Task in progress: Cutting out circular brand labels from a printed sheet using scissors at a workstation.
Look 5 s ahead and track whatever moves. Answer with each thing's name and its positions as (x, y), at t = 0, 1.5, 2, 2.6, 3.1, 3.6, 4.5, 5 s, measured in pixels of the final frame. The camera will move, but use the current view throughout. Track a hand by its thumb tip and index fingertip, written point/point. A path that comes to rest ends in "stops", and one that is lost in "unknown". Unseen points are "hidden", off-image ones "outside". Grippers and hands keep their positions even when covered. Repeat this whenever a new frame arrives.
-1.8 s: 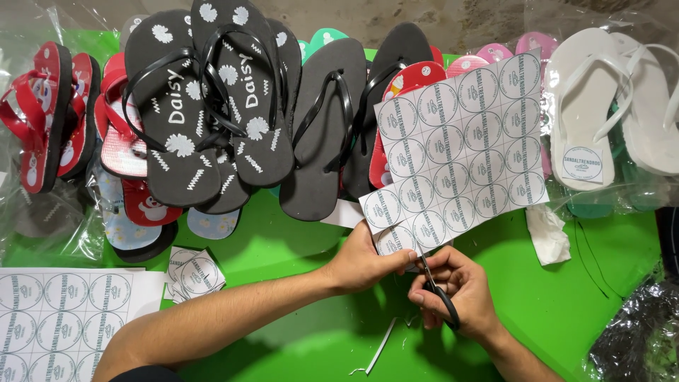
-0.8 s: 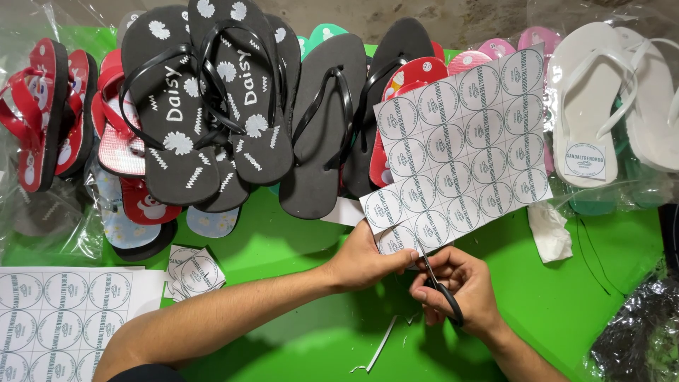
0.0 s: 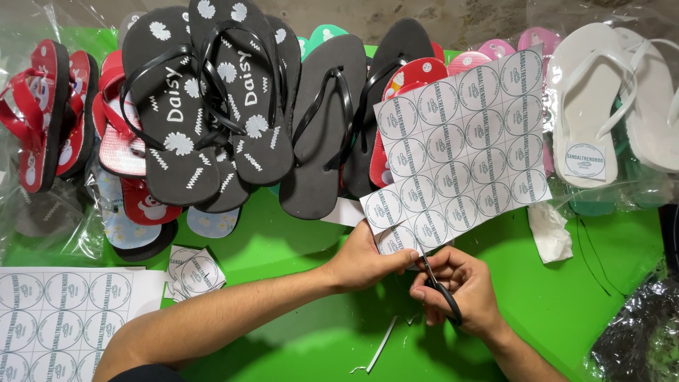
left hand: (415, 253)/(414, 224) (404, 230)/(400, 261) (404, 230)/(400, 260) (403, 230)/(398, 261) stops

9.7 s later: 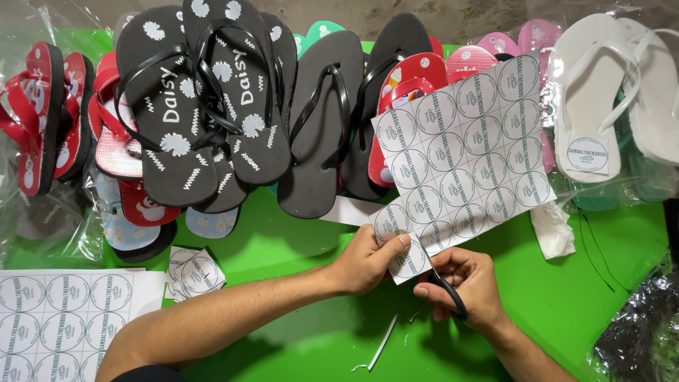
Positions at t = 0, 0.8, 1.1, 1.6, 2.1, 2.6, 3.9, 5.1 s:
black-handled scissors: (440, 279) (439, 279) (439, 279) (440, 279) (440, 280) (438, 280) (461, 294) (439, 284)
left hand: (408, 236)/(404, 251) (408, 239)/(392, 260) (408, 238)/(390, 262) (409, 240)/(390, 264) (409, 240)/(391, 263) (409, 240)/(389, 262) (403, 239)/(386, 256) (407, 244)/(398, 259)
right hand: (415, 290)/(426, 276) (414, 290)/(424, 275) (414, 291)/(423, 276) (415, 291)/(426, 276) (414, 291)/(426, 276) (414, 294)/(431, 278) (432, 295)/(452, 276) (425, 300)/(430, 280)

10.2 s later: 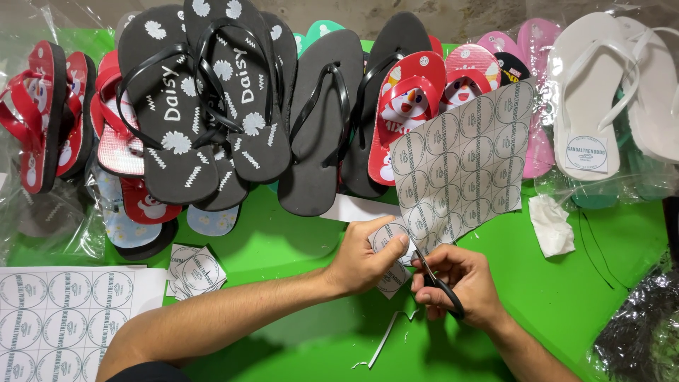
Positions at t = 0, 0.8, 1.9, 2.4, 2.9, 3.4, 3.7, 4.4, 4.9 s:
left hand: (406, 234)/(392, 249) (408, 237)/(385, 251) (405, 235)/(381, 249) (405, 238)/(381, 250) (403, 237)/(380, 250) (404, 238)/(378, 250) (405, 241)/(380, 252) (405, 239)/(380, 251) (403, 235)/(392, 249)

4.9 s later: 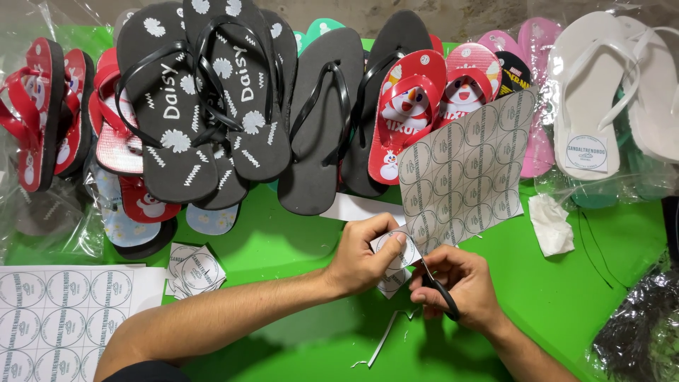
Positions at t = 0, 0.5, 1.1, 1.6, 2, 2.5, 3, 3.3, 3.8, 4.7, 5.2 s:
printed label sheet with cut-away corner: (463, 173) (459, 173) (460, 176) (462, 179) (458, 181) (456, 185) (460, 188) (461, 187) (461, 187) (470, 182) (467, 183)
left hand: (403, 234)/(392, 248) (401, 240)/(394, 248) (402, 238)/(387, 251) (405, 243)/(385, 254) (403, 244)/(391, 255) (400, 246)/(390, 256) (404, 251)/(393, 259) (407, 250)/(396, 260) (408, 248)/(397, 258) (414, 249)/(401, 259) (413, 253)/(401, 263)

